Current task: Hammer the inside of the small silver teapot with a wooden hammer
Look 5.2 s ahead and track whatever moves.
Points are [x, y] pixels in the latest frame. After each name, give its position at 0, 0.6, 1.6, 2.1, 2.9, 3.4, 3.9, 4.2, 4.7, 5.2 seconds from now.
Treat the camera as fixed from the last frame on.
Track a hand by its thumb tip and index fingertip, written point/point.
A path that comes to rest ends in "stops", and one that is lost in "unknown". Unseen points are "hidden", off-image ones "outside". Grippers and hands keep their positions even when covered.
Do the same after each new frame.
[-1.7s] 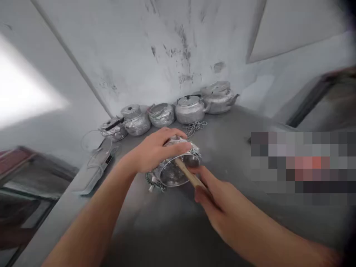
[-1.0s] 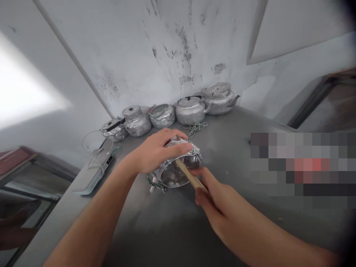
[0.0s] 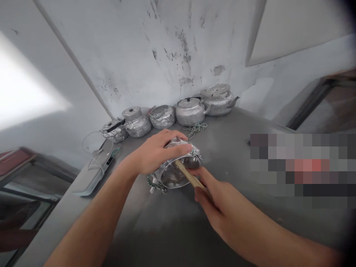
wooden-handled hammer: [193, 179] [194, 178] [189, 187] [188, 187] [188, 185] [188, 185] [188, 185] [189, 184] [192, 182] [190, 184]
right hand: [197, 186]/[185, 178] [198, 190]/[181, 167] [190, 196]/[172, 170] [192, 196]/[180, 176] [190, 193]/[182, 177] [188, 192]/[181, 175] [190, 192]/[181, 177] [192, 192]/[178, 173] [195, 187]/[182, 173] [195, 196]/[178, 172]

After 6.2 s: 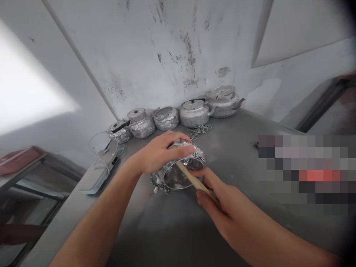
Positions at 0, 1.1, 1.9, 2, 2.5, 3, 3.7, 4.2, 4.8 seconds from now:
right hand: [198, 189]/[185, 174] [196, 196]/[184, 177] [198, 191]/[189, 184] [199, 189]/[189, 182] [201, 187]/[192, 183] [200, 188]/[188, 176] [199, 190]/[189, 183] [199, 189]/[189, 181] [197, 195]/[188, 185]

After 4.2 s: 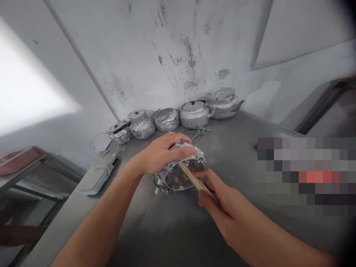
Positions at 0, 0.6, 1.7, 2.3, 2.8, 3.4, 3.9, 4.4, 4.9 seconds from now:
right hand: [200, 190]/[189, 182] [198, 196]/[188, 186] [197, 190]/[186, 177] [198, 191]/[189, 182] [198, 189]/[189, 183] [190, 190]/[187, 175] [200, 188]/[194, 190] stops

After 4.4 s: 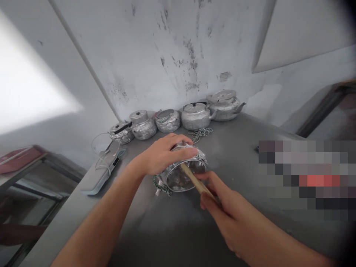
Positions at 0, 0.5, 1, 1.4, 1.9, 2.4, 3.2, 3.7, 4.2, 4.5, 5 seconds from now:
right hand: [201, 191]/[195, 191] [200, 192]/[193, 191] [201, 189]/[193, 188] [199, 191]/[191, 186] [200, 194]/[193, 192] [201, 195]/[194, 193] [200, 196]/[189, 182] [201, 194]/[193, 182] [202, 191]/[191, 181] [200, 194]/[189, 182] [200, 193]/[190, 184]

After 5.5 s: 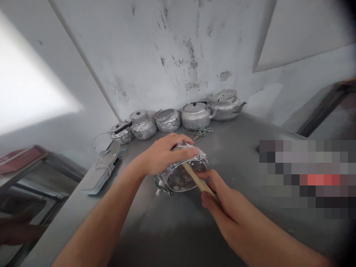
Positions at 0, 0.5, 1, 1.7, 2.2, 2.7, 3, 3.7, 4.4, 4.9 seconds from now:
small dented silver teapot: [182, 168] [182, 169] [181, 169] [182, 169] [182, 168] [180, 168] [169, 154] [168, 154] [168, 154] [173, 160]
wooden-handled hammer: [200, 183] [198, 184] [197, 183] [199, 183] [199, 183] [200, 182] [192, 174] [213, 135] [201, 162] [197, 175]
left hand: [198, 149]/[196, 146] [198, 149]/[196, 146] [198, 149]/[196, 146] [198, 149]/[196, 146] [198, 148]/[196, 146] [193, 146]/[194, 146] [163, 127]/[169, 140] unknown
right hand: [201, 192]/[190, 183] [200, 191]/[193, 189] [199, 192]/[188, 184] [200, 193]/[189, 184] [200, 192]/[190, 187] [202, 192]/[189, 176] [206, 192]/[189, 173] [215, 157]/[211, 151] [209, 172]/[225, 188] [207, 185]/[223, 203]

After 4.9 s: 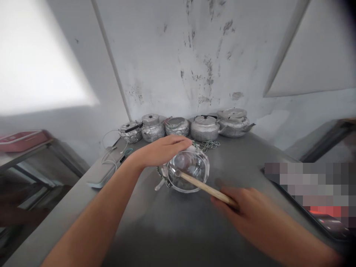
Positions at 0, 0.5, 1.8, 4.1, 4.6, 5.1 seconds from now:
wooden-handled hammer: [204, 186] [204, 189] [203, 194] stops
left hand: [193, 142]/[195, 144] [202, 151]/[194, 144] [203, 161]/[202, 148] [208, 159]/[201, 151] stops
right hand: [214, 197]/[228, 218] [214, 198]/[223, 219] [199, 205]/[201, 220] [202, 222]/[204, 220] stops

